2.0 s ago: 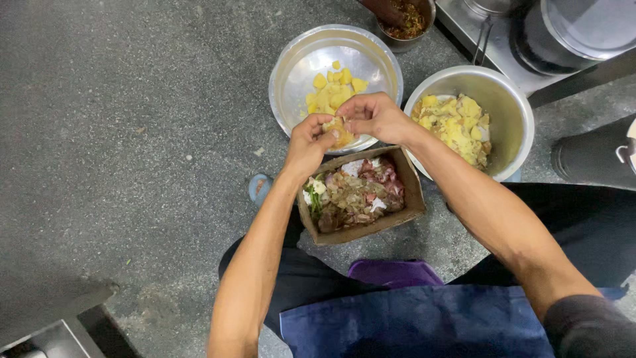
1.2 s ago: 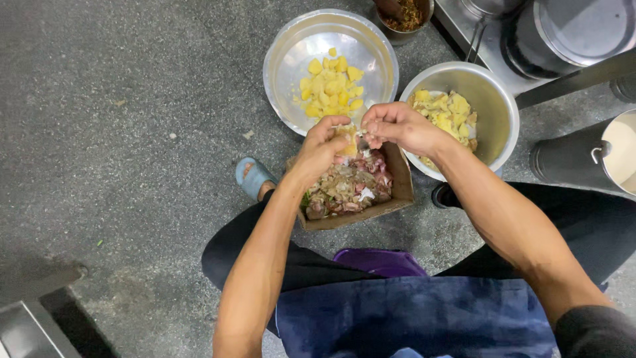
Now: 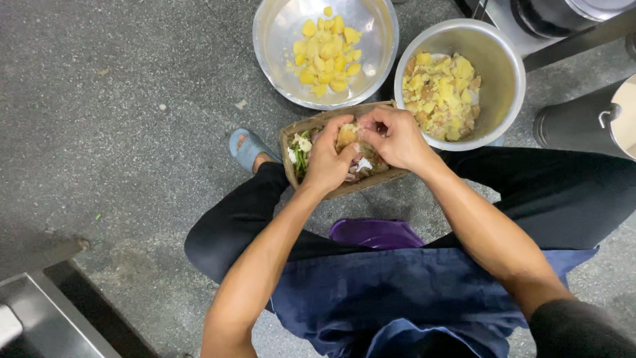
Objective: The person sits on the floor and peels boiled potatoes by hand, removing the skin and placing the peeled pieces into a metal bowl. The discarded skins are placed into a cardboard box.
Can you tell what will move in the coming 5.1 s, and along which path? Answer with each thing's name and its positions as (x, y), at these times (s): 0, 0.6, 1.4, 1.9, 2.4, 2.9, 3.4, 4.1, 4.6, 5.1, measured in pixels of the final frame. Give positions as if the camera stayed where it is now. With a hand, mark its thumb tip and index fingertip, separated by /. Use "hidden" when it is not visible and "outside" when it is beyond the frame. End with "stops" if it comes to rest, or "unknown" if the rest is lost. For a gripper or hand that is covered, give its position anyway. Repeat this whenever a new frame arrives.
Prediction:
large boiled potato chunk: (347, 135) (341, 131) (346, 131) (349, 131) (352, 138) (343, 136) (347, 138) (376, 153) (371, 154) (365, 72)
left hand: (355, 147)/(350, 119) (334, 133)/(337, 116) (331, 126)/(337, 116) (338, 131)/(346, 113) (351, 135)/(356, 119) (345, 149)/(343, 122) (346, 142)/(350, 122) (367, 152)/(373, 137) (360, 145)/(362, 141) (326, 147)/(326, 145)
right hand: (360, 134)/(362, 124) (378, 161)/(379, 157) (351, 149)/(354, 134) (356, 150)/(355, 140) (368, 139)/(368, 137) (373, 141)/(373, 135) (378, 126)/(368, 127) (386, 138)/(368, 132) (377, 144)/(362, 136) (375, 57)/(366, 53)

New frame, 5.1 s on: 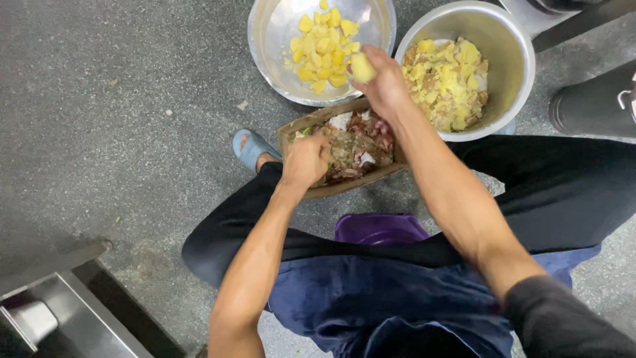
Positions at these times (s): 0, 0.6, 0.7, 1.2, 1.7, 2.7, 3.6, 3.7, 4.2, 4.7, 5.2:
small boiled potato piece: hidden hidden hidden hidden hidden hidden hidden (455, 68) (428, 76) (350, 54) (325, 49)
left hand: (326, 147)/(325, 145) (345, 155)/(346, 154) (347, 159)/(350, 152) (370, 145)/(373, 127) (371, 145)/(373, 127) (372, 146)/(371, 129) (375, 146)/(372, 129) (376, 145)/(372, 127) (389, 116)/(386, 102) (340, 57)/(340, 46) (316, 44)/(316, 41)
right hand: (371, 52)/(362, 48) (394, 140)/(388, 137) (419, 129)/(410, 123) (434, 102)/(431, 99) (450, 62)/(448, 56) (449, 54)/(446, 56) (435, 80)/(436, 73) (447, 72)/(447, 68) (436, 72)/(424, 61) (357, 45)/(350, 42) (329, 38)/(324, 44)

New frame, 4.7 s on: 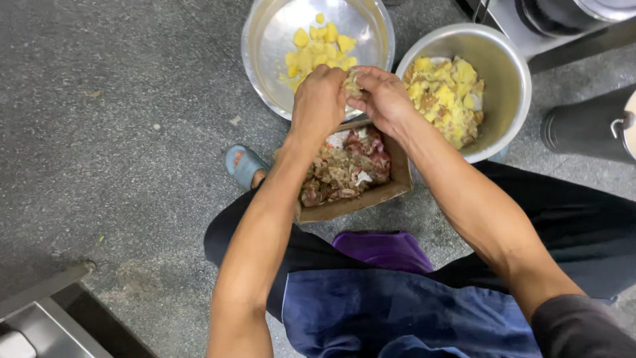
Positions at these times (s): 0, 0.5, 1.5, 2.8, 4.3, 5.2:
small boiled potato piece: (352, 86) (325, 80) (325, 68) (341, 68) (338, 64) (341, 56)
left hand: (341, 90)/(342, 79) (316, 76)/(317, 72) (325, 73)/(322, 61) (315, 71)/(322, 36) (340, 62)/(335, 51) (337, 51)/(337, 44)
right hand: (359, 76)/(351, 72) (329, 67)/(324, 72) (334, 62)/(321, 58) (349, 42)/(336, 47) (340, 47)/(332, 44) (348, 60)/(341, 50)

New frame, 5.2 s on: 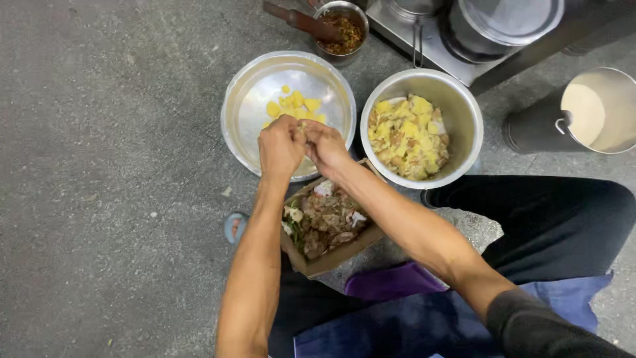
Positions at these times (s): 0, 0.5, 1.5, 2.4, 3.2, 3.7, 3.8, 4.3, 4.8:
small boiled potato piece: (301, 130) (304, 132) (312, 134) (320, 148) hidden hidden hidden hidden hidden
left hand: (296, 129)/(294, 124) (301, 138)/(298, 131) (293, 140)/(294, 136) (285, 144)/(284, 142) (309, 221)/(309, 221) (312, 224)/(314, 221) (313, 229)/(316, 222) (309, 225)/(311, 222) (287, 207)/(282, 191)
right hand: (308, 130)/(300, 124) (312, 128)/(303, 122) (319, 132)/(308, 122) (328, 139)/(315, 135) (346, 166)/(342, 171) (366, 167)/(363, 172) (367, 172)/(363, 176) (331, 146)/(326, 133) (409, 192)/(404, 182)

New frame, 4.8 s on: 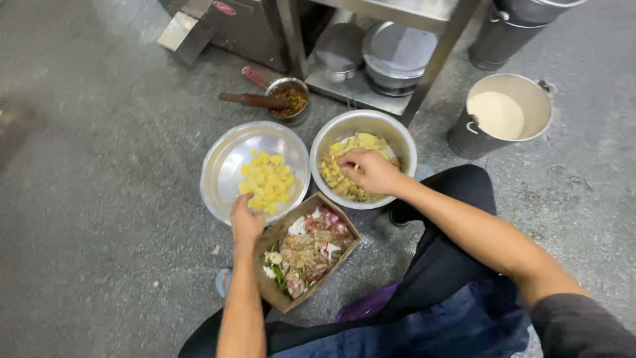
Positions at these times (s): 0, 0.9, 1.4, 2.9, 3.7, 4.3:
left hand: (256, 209)/(250, 196) (299, 222)/(293, 206) (295, 222)/(289, 207) (295, 222)/(289, 207) (296, 222)/(290, 205) (296, 186)/(281, 163)
right hand: (344, 171)/(339, 164) (341, 227)/(336, 214) (343, 228)/(336, 215) (345, 225)/(340, 212) (345, 225)/(338, 210) (349, 138)/(348, 127)

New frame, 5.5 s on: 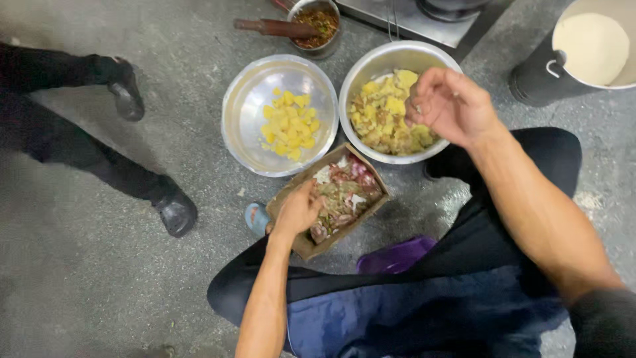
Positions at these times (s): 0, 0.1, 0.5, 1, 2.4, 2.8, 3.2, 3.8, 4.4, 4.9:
left hand: (323, 199)/(314, 180) (324, 202)/(315, 186) (320, 208)/(312, 193) (318, 199)/(312, 181) (315, 205)/(307, 187) (316, 206)/(311, 189) (315, 204)/(308, 186) (316, 204)/(309, 187) (326, 187)/(320, 165) (332, 177)/(326, 159)
right hand: (452, 78)/(431, 97) (464, 62)/(440, 83) (381, 164)/(383, 150) (392, 111)/(380, 114) (417, 112)/(414, 107) (398, 102)/(397, 103) (396, 101)/(393, 104) (396, 100)/(393, 102) (398, 117)/(400, 116) (387, 127)/(393, 120)

